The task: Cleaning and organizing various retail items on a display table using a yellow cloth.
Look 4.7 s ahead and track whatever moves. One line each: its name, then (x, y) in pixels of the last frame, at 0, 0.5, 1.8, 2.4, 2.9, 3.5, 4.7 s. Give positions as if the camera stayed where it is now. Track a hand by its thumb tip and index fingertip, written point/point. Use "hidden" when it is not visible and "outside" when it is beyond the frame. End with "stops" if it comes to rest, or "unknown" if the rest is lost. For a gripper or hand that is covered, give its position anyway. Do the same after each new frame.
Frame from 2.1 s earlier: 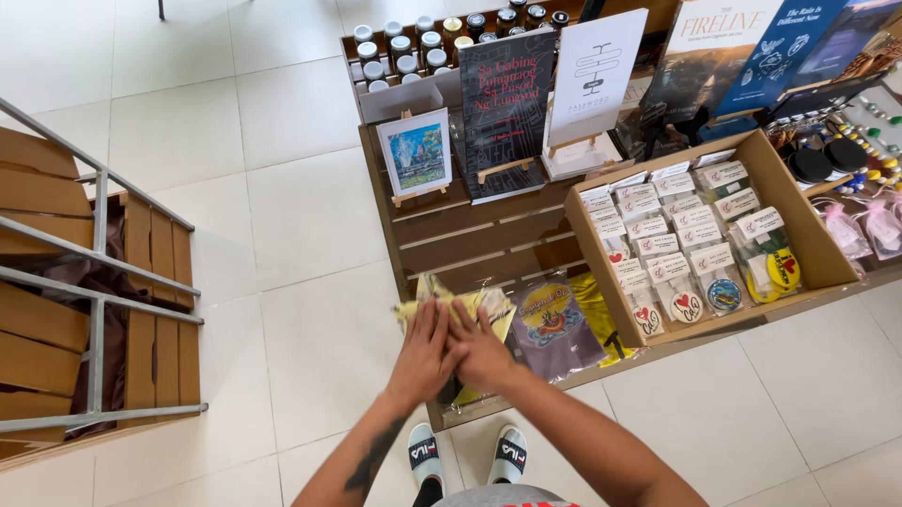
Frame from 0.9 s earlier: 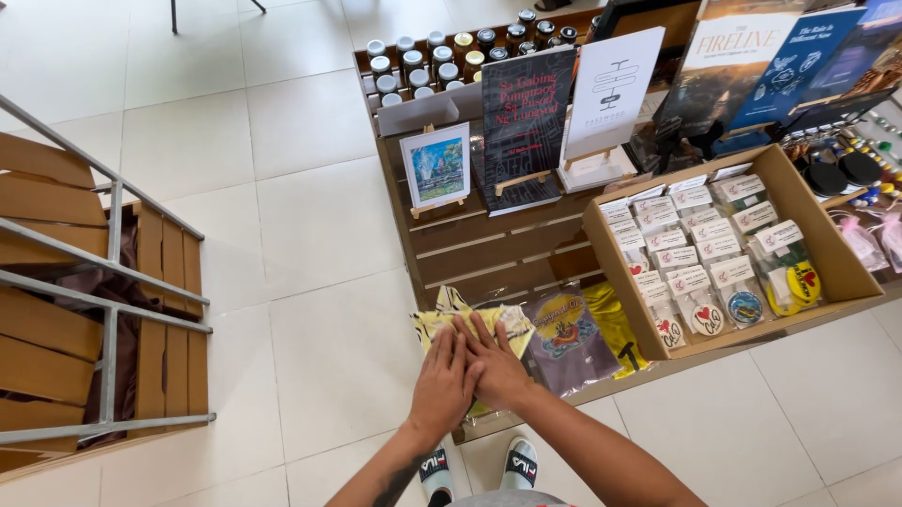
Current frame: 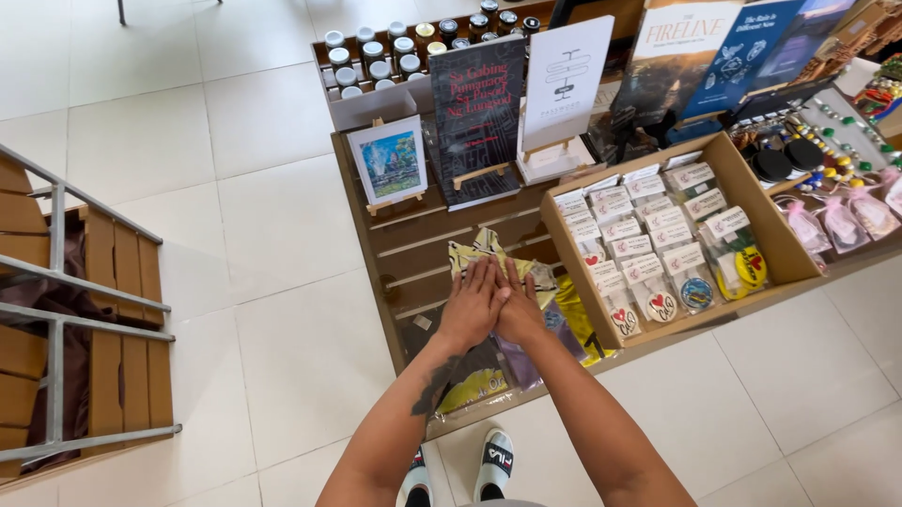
yellow striped cloth: (498, 269) (535, 339) (475, 249) (536, 296) (498, 365) (447, 319) (448, 387)
left hand: (505, 291)/(489, 260) (541, 387)/(524, 344) (464, 281)/(451, 256) (530, 341)/(516, 306) (488, 427)/(470, 385) (441, 371)/(422, 338) (434, 446)/(429, 417)
right hand: (487, 303)/(484, 263) (521, 385)/(518, 341) (457, 273)/(457, 243) (521, 329)/(528, 292) (479, 406)/(478, 364) (433, 357)/(428, 318) (440, 435)/(426, 393)

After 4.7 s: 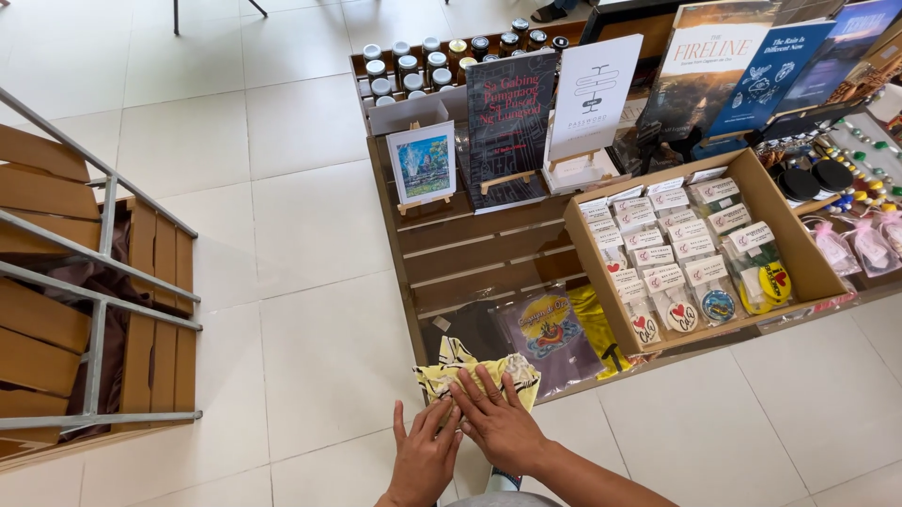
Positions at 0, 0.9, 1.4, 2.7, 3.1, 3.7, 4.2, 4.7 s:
yellow striped cloth: (475, 380) (468, 285) (471, 296) (512, 285) (556, 344) (579, 419) (634, 413) (631, 391)
cardboard box of packaged souvenirs: (699, 251) (699, 251) (699, 251) (699, 251) (699, 251) (708, 256) (710, 259) (677, 274)
left hand: (459, 436)/(456, 408) (444, 319)/(445, 294) (443, 347)/(447, 313) (481, 326)/(485, 294) (542, 347)/(539, 339) (630, 300)/(592, 282) (635, 308)/(622, 293) (583, 321)/(579, 316)
right hand: (465, 426)/(453, 385) (452, 315)/(449, 281) (456, 332)/(452, 297) (492, 317)/(493, 281) (535, 385)/(538, 354) (580, 392)/(572, 383) (656, 394)/(629, 385) (647, 392)/(647, 367)

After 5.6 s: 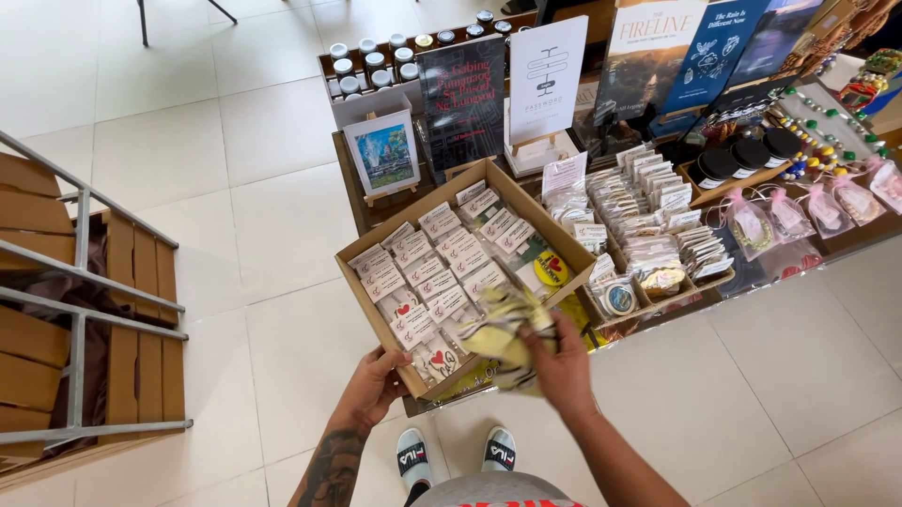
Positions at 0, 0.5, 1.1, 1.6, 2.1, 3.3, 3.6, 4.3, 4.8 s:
yellow striped cloth: (512, 335) (561, 329) (567, 327) (569, 326) (568, 321) (452, 350) (497, 338) (487, 387) (609, 349)
cardboard box of packaged souvenirs: (462, 276) (447, 296) (465, 283) (467, 281) (466, 281) (467, 274) stops
left hand: (405, 355)/(411, 346) (382, 360)/(387, 346) (400, 343)/(402, 330) (406, 336)/(407, 325) (404, 334)/(400, 322) (402, 334)/(387, 306) (401, 334)/(386, 305) (468, 371)/(467, 342) (505, 364)/(510, 339)
right hand: (525, 331)/(533, 320) (572, 308)/(569, 300) (576, 308)/(575, 305) (577, 307)/(579, 303) (575, 304)/(578, 299) (479, 384)/(458, 354) (523, 355)/(516, 329) (482, 421)/(455, 406) (635, 350)/(627, 322)

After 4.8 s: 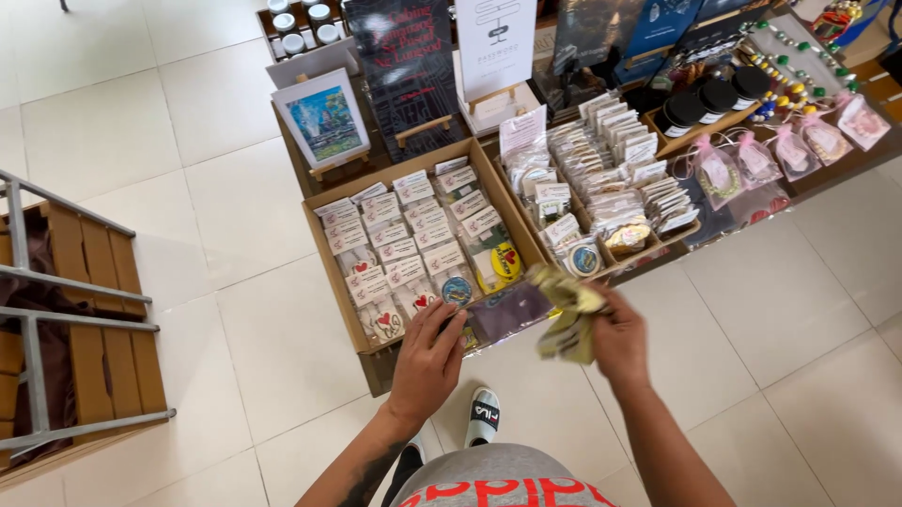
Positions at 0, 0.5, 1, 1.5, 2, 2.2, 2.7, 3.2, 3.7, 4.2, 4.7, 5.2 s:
yellow striped cloth: (567, 313) (586, 256) (575, 265) (572, 233) (595, 222) (576, 180) (552, 157) (559, 137) (580, 149) (580, 156) (577, 159) (569, 160)
left hand: (458, 339)/(461, 313) (545, 342)/(550, 313) (557, 341)/(563, 307) (591, 285)/(589, 252) (592, 255)/(578, 238) (597, 250)/(582, 231) (596, 249)/(578, 229) (570, 230)/(562, 209) (539, 221)/(541, 218) (528, 207)/(532, 179) (519, 210)/(527, 181) (530, 260)/(510, 254)
right hand: (592, 312)/(583, 285) (620, 274)/(603, 241) (583, 279)/(563, 254) (598, 239)/(569, 217) (582, 206)/(557, 191) (572, 156)/(561, 140) (555, 137)/(545, 134) (561, 128)/(551, 122) (581, 136)/(571, 132) (585, 141)/(575, 136) (583, 144)/(575, 141) (576, 144)/(567, 141)

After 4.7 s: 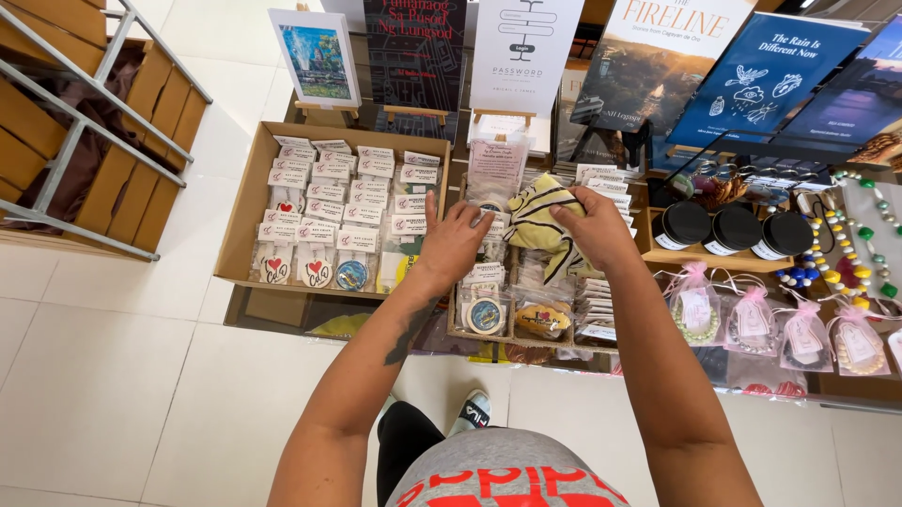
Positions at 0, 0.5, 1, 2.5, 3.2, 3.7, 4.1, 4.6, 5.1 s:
yellow striped cloth: (543, 221) (541, 218) (544, 220) (526, 218) (540, 219) (551, 215) (534, 204) (530, 199) (508, 222)
left hand: (465, 239)/(489, 216) (419, 288)/(411, 272) (437, 311)/(425, 304) (461, 262)/(466, 261) (471, 264)/(473, 254) (464, 247)/(471, 237) (474, 233)/(476, 210) (467, 215)/(473, 191) (457, 196)/(466, 178)
right hand: (552, 208)/(553, 202) (553, 206)/(551, 198) (553, 205)/(550, 198) (533, 215)/(535, 194) (546, 217)/(555, 193) (558, 230)/(566, 189) (544, 197)/(549, 180) (533, 186)/(533, 172) (513, 206)/(504, 196)

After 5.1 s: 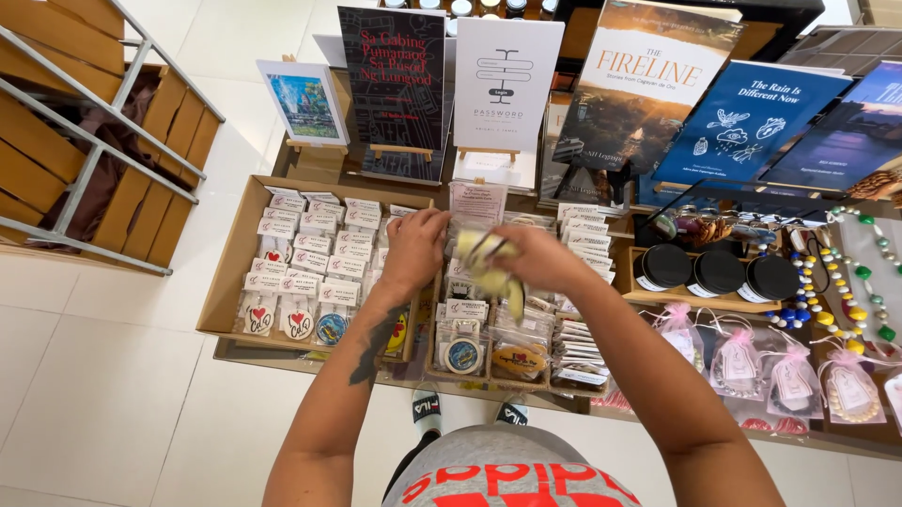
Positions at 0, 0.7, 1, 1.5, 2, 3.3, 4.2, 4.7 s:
yellow striped cloth: (488, 265) (480, 312) (502, 231) (555, 206) (555, 204) (502, 259) (490, 262) (505, 269)
left hand: (440, 237)/(449, 219) (444, 236)/(448, 214) (450, 242)/(449, 218) (493, 290)/(490, 260) (494, 305)/(490, 267) (467, 244)/(477, 237) (471, 245)/(486, 243) (466, 242)/(478, 239)
right hand: (492, 251)/(485, 238) (489, 295)/(477, 277) (506, 235)/(498, 227) (564, 212)/(569, 184) (566, 212)/(566, 189) (545, 239)/(538, 225) (504, 314)/(487, 264) (533, 261)/(516, 236)

